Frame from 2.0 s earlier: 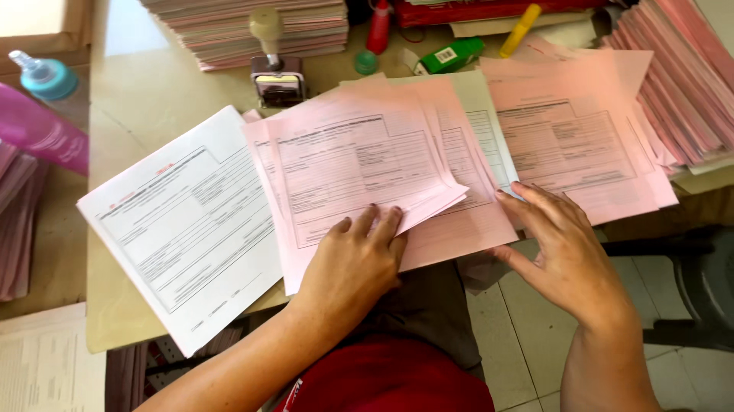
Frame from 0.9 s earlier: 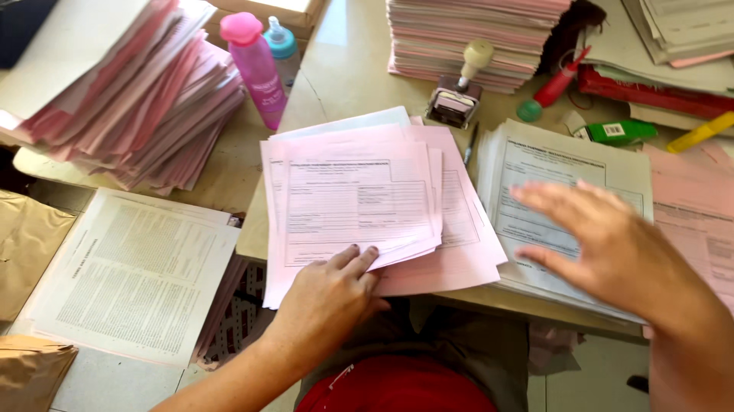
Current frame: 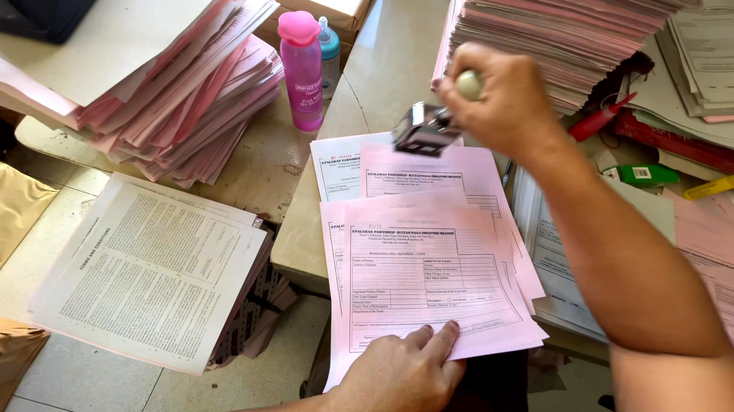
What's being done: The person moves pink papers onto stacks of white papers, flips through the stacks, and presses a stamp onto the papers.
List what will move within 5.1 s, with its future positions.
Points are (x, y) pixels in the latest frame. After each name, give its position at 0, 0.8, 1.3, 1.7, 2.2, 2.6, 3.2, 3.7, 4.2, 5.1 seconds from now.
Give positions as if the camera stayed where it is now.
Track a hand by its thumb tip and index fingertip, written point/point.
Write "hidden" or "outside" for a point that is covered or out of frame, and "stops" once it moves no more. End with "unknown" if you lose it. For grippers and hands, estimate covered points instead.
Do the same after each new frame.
metal numbering stamp with cream handle: (431, 122) (380, 154) (419, 100) (406, 120) (382, 143) (378, 147) (472, 102) (416, 125) (384, 152) (497, 112)
bunch of pink forms: (424, 263) (416, 277) (416, 236) (427, 246) (419, 269) (411, 262) (418, 231) (428, 262) (423, 278) (428, 250)
left hand: (442, 364)/(443, 368) (431, 369)/(433, 373) (433, 323)/(432, 319) (440, 330)/(441, 335) (437, 343)/(443, 355) (438, 339)/(452, 339) (425, 309)/(428, 315) (445, 337)/(453, 336) (448, 362)/(450, 370) (455, 334)/(481, 334)
right hand: (441, 87)/(449, 94) (376, 117)/(394, 122) (422, 43)/(473, 88) (401, 66)/(419, 79) (379, 105)/(395, 110) (379, 110)/(389, 117) (481, 44)/(499, 58) (412, 78)/(429, 86) (379, 114)/(394, 121) (495, 69)/(523, 76)

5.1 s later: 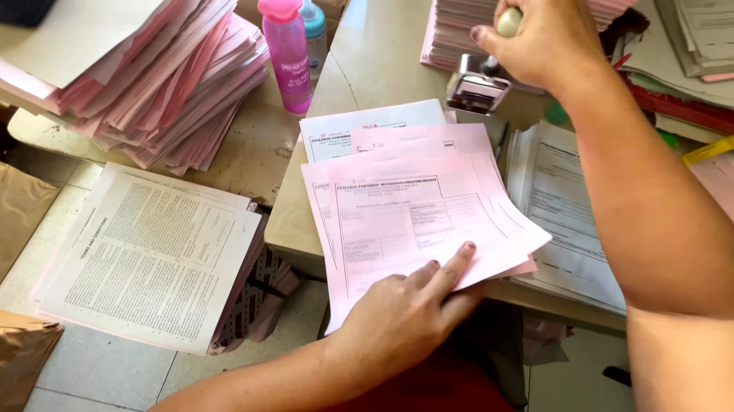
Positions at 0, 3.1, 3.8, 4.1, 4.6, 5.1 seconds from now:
metal numbering stamp with cream handle: (482, 78) (500, 88) stops
bunch of pink forms: (415, 217) hidden (549, 222) (550, 218) (551, 217) (551, 230)
bunch of white forms: (151, 259) (139, 256) (136, 253) (135, 258) (133, 250) (129, 250)
left hand: (444, 297)/(469, 296) (225, 296)/(189, 271) (195, 289)/(179, 300) (154, 296)/(156, 250) (202, 264)/(195, 263) (182, 269)/(175, 274)

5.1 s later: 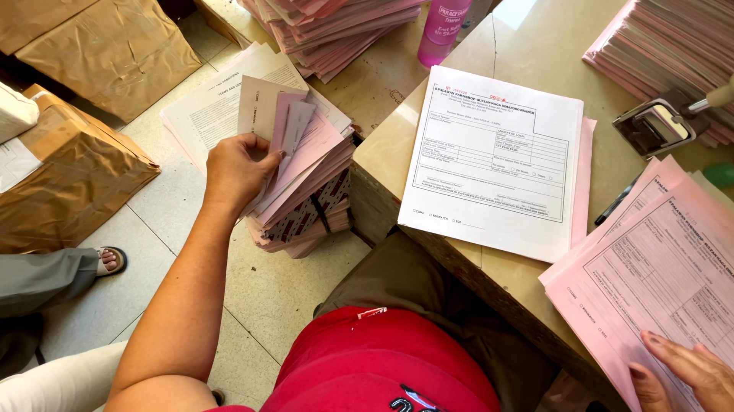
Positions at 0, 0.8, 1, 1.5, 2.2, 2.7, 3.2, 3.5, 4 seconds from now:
bunch of pink forms: (651, 284) (651, 283) (651, 283) (653, 282) (688, 298) (681, 304) (669, 308) (665, 307) (692, 318)
bunch of white forms: (252, 114) (246, 108) (249, 109) (231, 65) (535, 143) (534, 175) (524, 179) (536, 180) (603, 232)
left hand: (280, 153)/(273, 155) (265, 132)/(246, 161) (263, 131)/(247, 162) (216, 118)/(203, 46) (463, 191)/(451, 141) (468, 258)/(484, 237) (452, 238)/(470, 233) (480, 213)/(487, 187) (543, 324)/(578, 314)
right hand: (635, 363)/(649, 330) (626, 354)/(640, 325) (625, 352)/(638, 325) (626, 356)/(640, 327) (625, 378)/(644, 348) (630, 398)/(659, 369) (630, 402)/(659, 378) (659, 404)/(661, 379) (602, 361)/(621, 342)

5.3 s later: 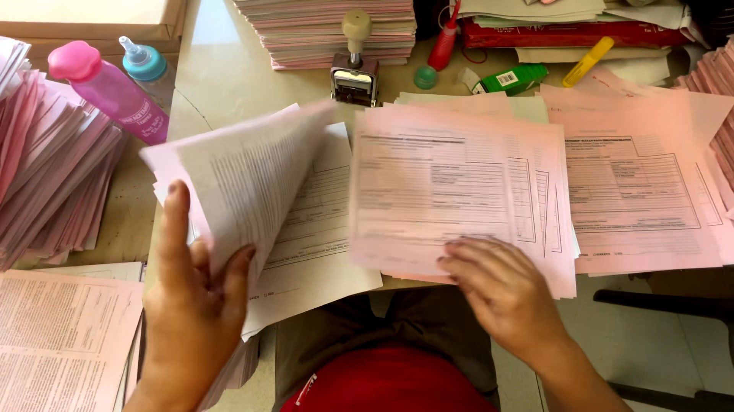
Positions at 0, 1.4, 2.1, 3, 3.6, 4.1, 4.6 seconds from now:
bunch of pink forms: (461, 195) (462, 193) (470, 199) (475, 201) (475, 201) (477, 196) (482, 205)
bunch of white forms: (258, 195) (260, 222) (283, 224) (302, 226) (262, 235) (272, 229) (317, 221)
left hand: (249, 255)/(200, 217) (298, 299)/(283, 299) (296, 279)/(262, 290) (321, 297)/(373, 230) (306, 303)/(300, 307) (308, 291)/(284, 300) (348, 305)/(388, 273)
right hand: (457, 278)/(442, 264) (431, 73)/(437, 61) (505, 297)/(495, 283) (461, 382)/(475, 359) (435, 366)/(413, 341) (510, 286)/(500, 277) (410, 316)/(398, 310)

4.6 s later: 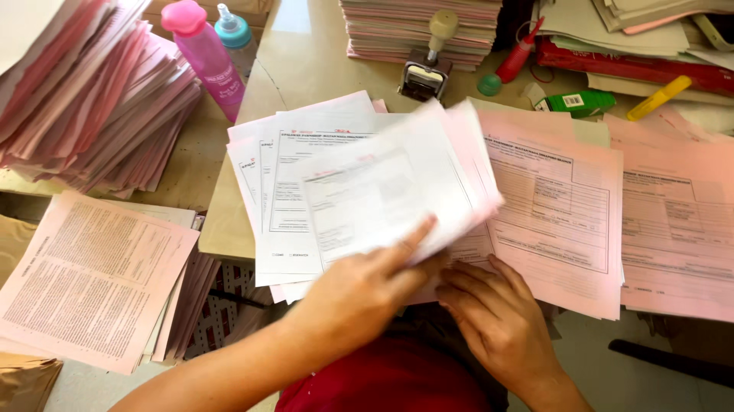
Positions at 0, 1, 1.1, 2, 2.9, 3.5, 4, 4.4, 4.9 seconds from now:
bunch of pink forms: (545, 208) (536, 204) (537, 203) (524, 204) (529, 206) (531, 202) (523, 200) (501, 206) (518, 207)
bunch of white forms: (384, 195) (333, 196) (335, 196) (340, 189) (378, 175) (335, 193) (338, 197) (350, 188) (369, 205)
left hand: (396, 279)/(442, 255) (358, 268)/(352, 266) (359, 266)/(347, 266) (332, 232)/(331, 214) (367, 241)/(361, 245) (361, 263)/(351, 263) (364, 257)/(349, 262) (364, 236)/(373, 193) (384, 269)/(453, 216)
right hand: (454, 301)/(443, 294) (546, 294)/(540, 283) (542, 293)/(539, 282) (499, 294)/(496, 278) (538, 306)/(534, 280) (544, 299)/(536, 276) (533, 288)/(525, 268) (474, 299)/(464, 277) (522, 294)/(548, 258)

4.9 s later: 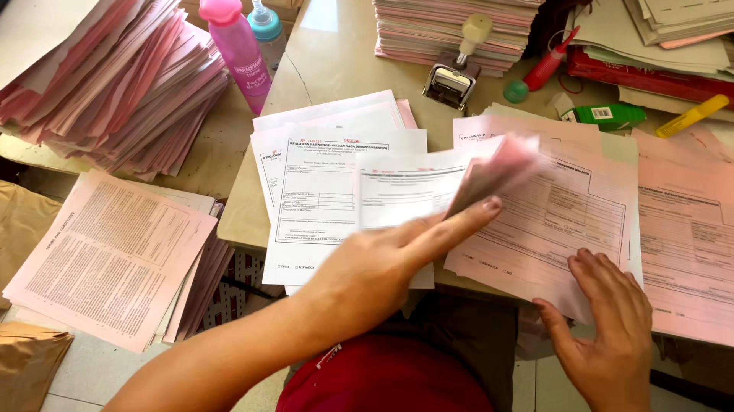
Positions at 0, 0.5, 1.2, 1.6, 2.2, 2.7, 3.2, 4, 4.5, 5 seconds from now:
bunch of pink forms: (541, 215) (551, 222) (555, 201) (548, 196) stops
bunch of white forms: (396, 200) (350, 203) (433, 220) (381, 177) (327, 196) (330, 187) (326, 176) (329, 181) (324, 176) (320, 176)
left hand: (405, 266)/(481, 217) (372, 292)/(376, 273) (467, 329)/(462, 292) (412, 215)/(429, 214) (353, 257)/(350, 253) (380, 281)/(365, 259) (337, 236)/(373, 207) (348, 223)/(344, 224) (363, 238)/(346, 219) (332, 215)/(333, 206)
right hand: (540, 303)/(570, 268) (554, 322)/(557, 289) (495, 306)/(510, 310) (536, 303)/(555, 254) (536, 296)/(555, 258) (493, 316)/(505, 278) (452, 227)/(456, 182) (444, 208)/(441, 170) (431, 203)/(423, 163) (466, 204)/(469, 159)

